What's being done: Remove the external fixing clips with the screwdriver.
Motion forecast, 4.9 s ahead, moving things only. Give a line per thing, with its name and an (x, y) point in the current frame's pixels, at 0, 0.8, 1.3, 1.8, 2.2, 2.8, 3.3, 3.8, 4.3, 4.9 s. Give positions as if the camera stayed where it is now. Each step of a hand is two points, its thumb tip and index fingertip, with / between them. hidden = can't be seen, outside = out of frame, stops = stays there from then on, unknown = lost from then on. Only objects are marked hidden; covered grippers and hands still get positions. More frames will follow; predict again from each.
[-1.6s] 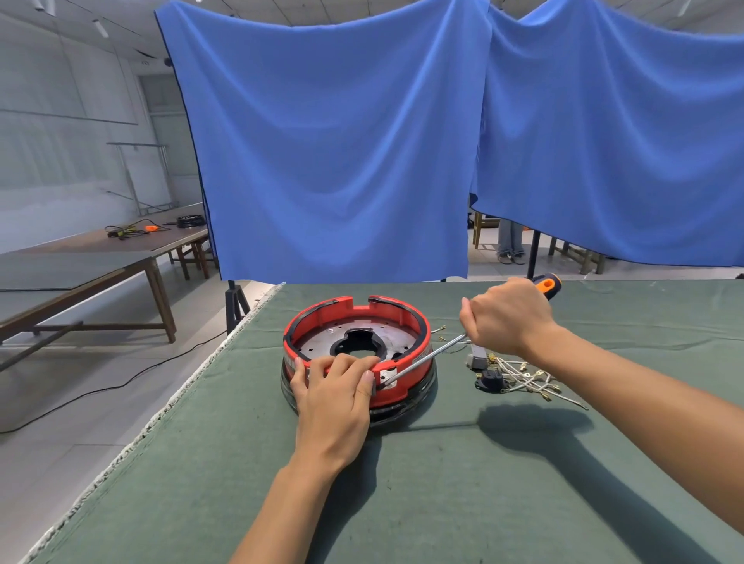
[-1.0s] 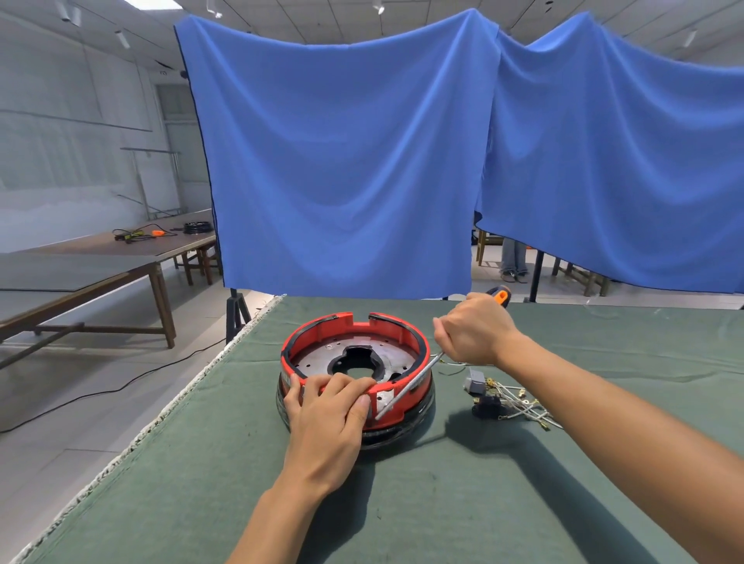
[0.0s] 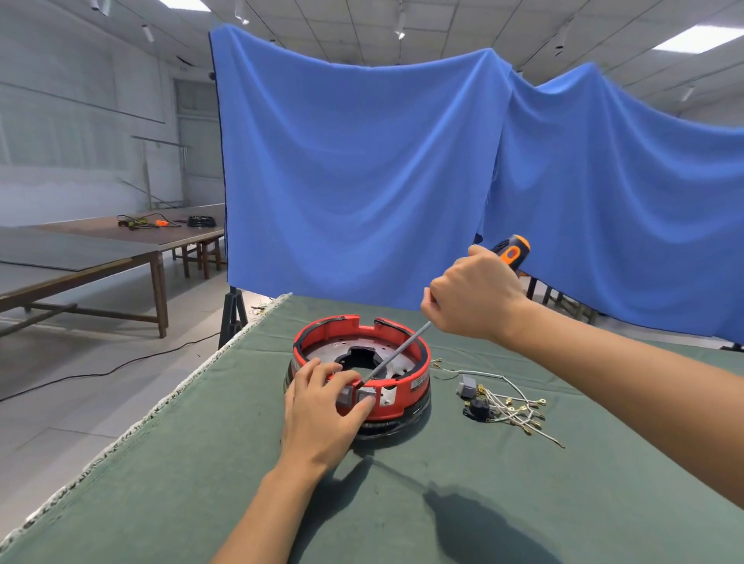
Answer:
black and orange screwdriver: (442, 312) (379, 280) (408, 294) (395, 286) (386, 277) (373, 283) (354, 291) (344, 285) (443, 290) (496, 369)
left hand: (371, 395)/(362, 375) (360, 368)/(369, 366) (364, 371)/(368, 375) (368, 371)/(371, 374) (350, 402)/(368, 367) (371, 381)/(372, 369) (372, 384)/(368, 369) (372, 382)/(363, 378) (373, 396)/(361, 370) (377, 400)/(377, 366)
right hand: (440, 291)/(472, 302) (367, 265)/(385, 270) (405, 219)/(431, 208) (391, 248)/(406, 260) (381, 236)/(391, 249) (363, 242)/(381, 255) (337, 251)/(356, 260) (323, 238)/(341, 249) (449, 243)/(453, 258) (528, 341)/(510, 351)

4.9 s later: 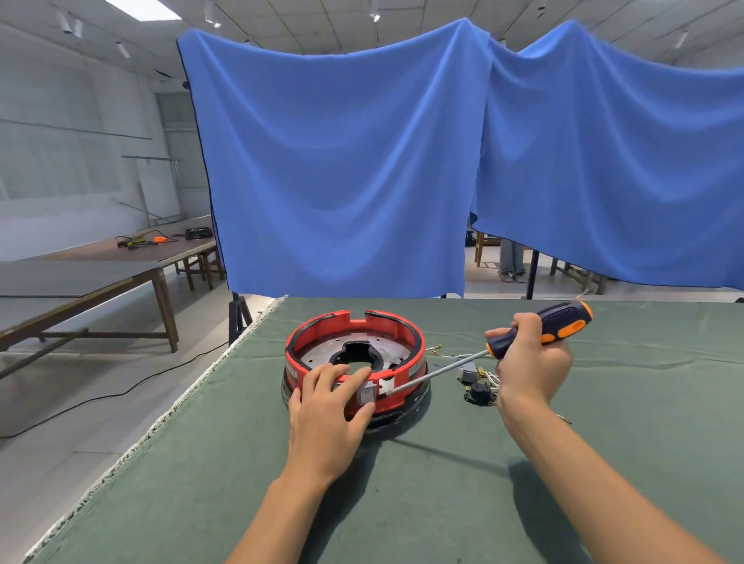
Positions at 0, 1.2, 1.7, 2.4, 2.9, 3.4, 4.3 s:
black and orange screwdriver: (488, 351) (466, 336) (486, 363) (497, 376) (493, 377) (488, 368) (482, 348)
right hand: (519, 319)/(500, 331) (488, 304)/(480, 316) (516, 334)/(511, 346) (527, 354)/(523, 361) (526, 358)/(518, 365) (520, 347)/(510, 354) (510, 321)/(497, 332)

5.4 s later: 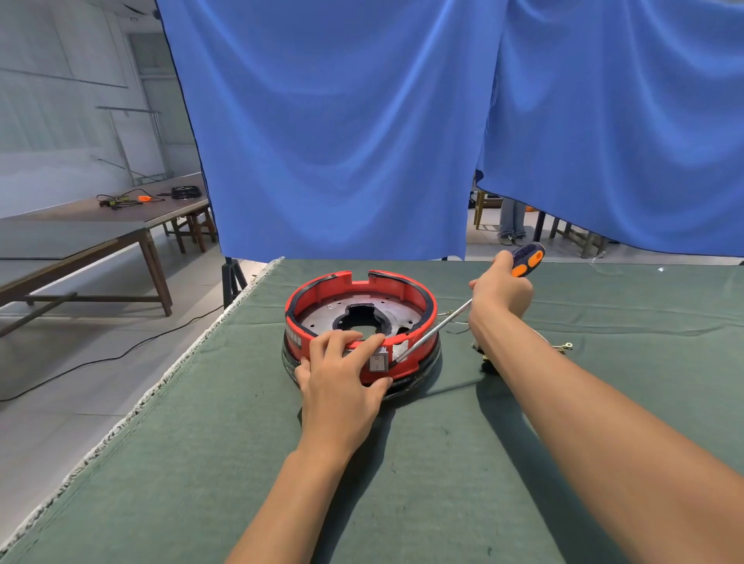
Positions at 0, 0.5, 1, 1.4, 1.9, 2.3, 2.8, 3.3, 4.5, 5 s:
black and orange screwdriver: (473, 301) (458, 291) (498, 328) (501, 336) (497, 300) (498, 313) (474, 303) (464, 278) (486, 341) (481, 344)
right hand: (504, 261)/(489, 277) (478, 247)/(467, 264) (539, 304)/(511, 313) (543, 313)/(519, 321) (516, 256)/(481, 278) (521, 279)/(509, 292) (493, 267)/(482, 281) (475, 231)/(468, 254) (510, 317)/(498, 324) (506, 322)/(492, 329)

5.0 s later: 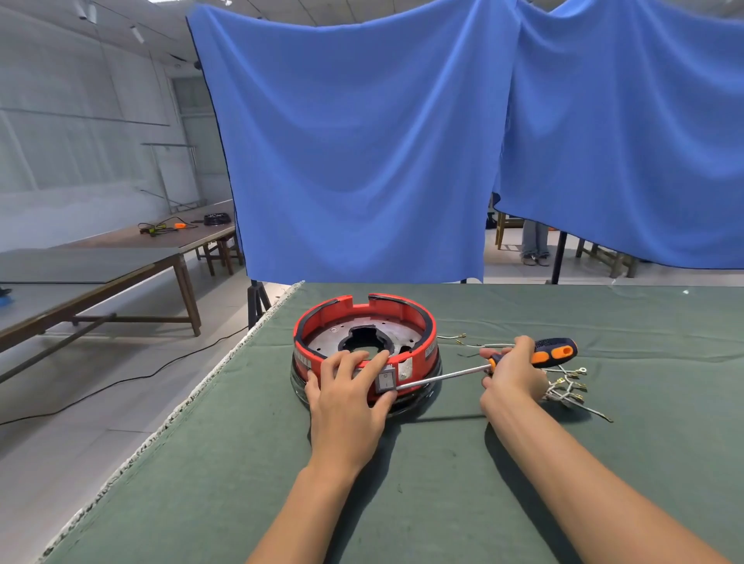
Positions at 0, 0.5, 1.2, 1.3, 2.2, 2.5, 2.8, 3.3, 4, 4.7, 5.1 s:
black and orange screwdriver: (489, 367) (495, 367) (523, 347) (546, 341) (473, 390) (510, 381) (513, 387) (535, 383) (539, 344) (538, 349) (537, 360)
small gray square clip: (386, 379) (386, 375) (386, 370) (388, 370) (384, 360) (448, 364) (465, 383) (474, 378) stops
small gray square clip: hidden hidden hidden hidden hidden (384, 372) (361, 374) (377, 378) (399, 382) (390, 385) (388, 384)
left hand: (393, 389)/(386, 347) (395, 384)/(385, 342) (397, 380)/(382, 356) (398, 382)/(382, 355) (408, 361)/(378, 338) (403, 384)/(377, 341) (367, 379)/(350, 336) (401, 401)/(394, 368) (399, 404)/(390, 359) (408, 395)/(394, 360) (412, 379)/(393, 352)
right hand: (513, 346)/(500, 353) (518, 344)/(507, 352) (550, 300)/(539, 324) (571, 273)/(558, 306) (379, 343)/(397, 361) (443, 363)/(462, 366) (462, 373)/(475, 369) (484, 353)/(501, 360) (553, 289)/(528, 331) (568, 318)/(545, 337) (566, 332)/(529, 346)

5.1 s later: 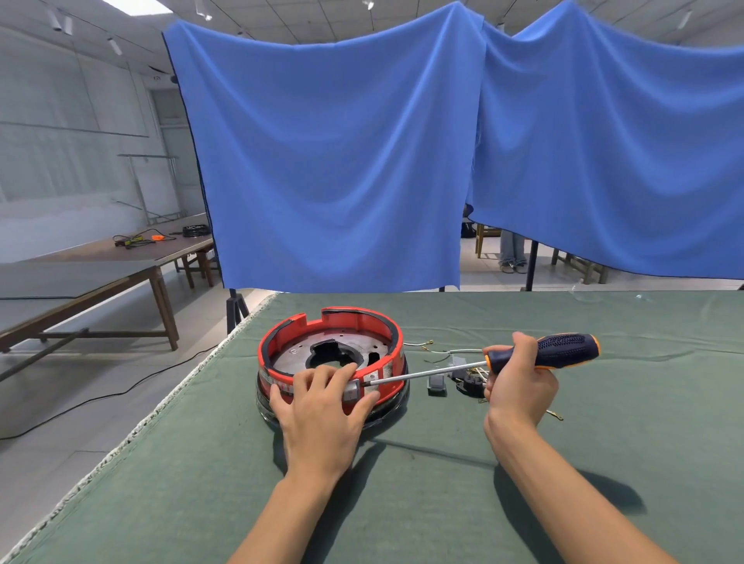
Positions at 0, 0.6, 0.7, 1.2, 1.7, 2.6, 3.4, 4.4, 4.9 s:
black and orange screwdriver: (488, 363) (480, 370) (477, 370) (459, 329) (443, 310) (472, 353) (435, 307) (466, 362) (445, 338)
left hand: (374, 385)/(357, 359) (372, 376)/(358, 363) (371, 377)/(359, 364) (370, 378)/(359, 367) (372, 382)/(359, 367) (376, 384)/(357, 366) (371, 378)/(356, 370) (383, 389)/(356, 375) (381, 389)/(358, 380)
right hand: (514, 336)/(481, 350) (503, 348)/(485, 363) (503, 349)/(487, 363) (482, 298)/(470, 316) (458, 274)/(446, 293) (497, 325)/(476, 341) (446, 267)/(437, 286) (492, 335)/(474, 349) (461, 307)/(445, 325)

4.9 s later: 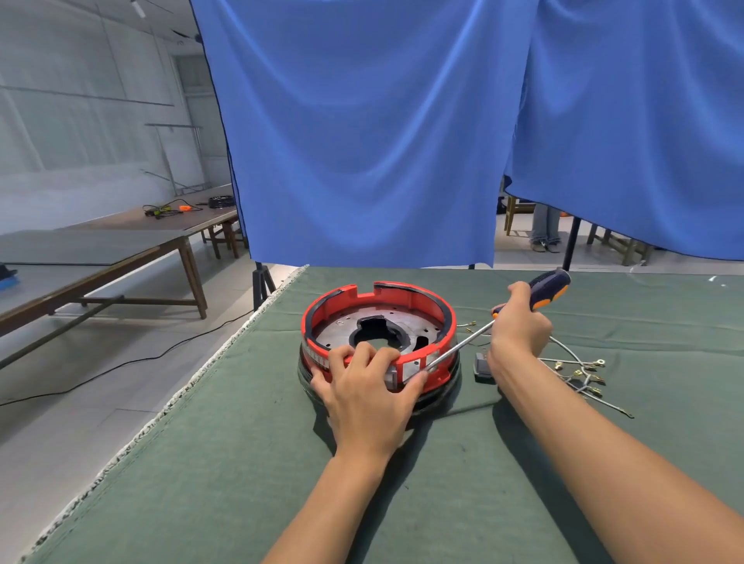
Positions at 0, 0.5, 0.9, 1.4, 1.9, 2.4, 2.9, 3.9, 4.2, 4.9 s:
black and orange screwdriver: (496, 321) (506, 327) (548, 342) (527, 355) (533, 358) (543, 356) (533, 416) (563, 390) (571, 395) (581, 342)
round red and black appliance base: (379, 345) (382, 343) (379, 347) (379, 352) (379, 349) (377, 352) (377, 352) (389, 357) (398, 356) (398, 352)
small gray square clip: (392, 378) (395, 377) (389, 376) (386, 377) (383, 377) (420, 372) (431, 377) (506, 374) (513, 376) (538, 380)
left hand: (426, 374)/(401, 363) (425, 373)/(405, 352) (410, 369)/(373, 336) (402, 388)/(394, 374) (391, 383)/(372, 370) (425, 374)/(411, 358) (436, 376)/(428, 365) (409, 393)/(398, 369) (399, 400)/(396, 360) (404, 393)/(400, 362)
right hand: (518, 287)/(497, 307) (527, 294)/(509, 312) (582, 305)/(555, 328) (556, 310)/(528, 343) (561, 313)/(538, 342) (535, 283)/(535, 318) (424, 356)/(445, 366) (507, 372)/(515, 366) (514, 364)/(513, 353) (550, 262)/(546, 291)

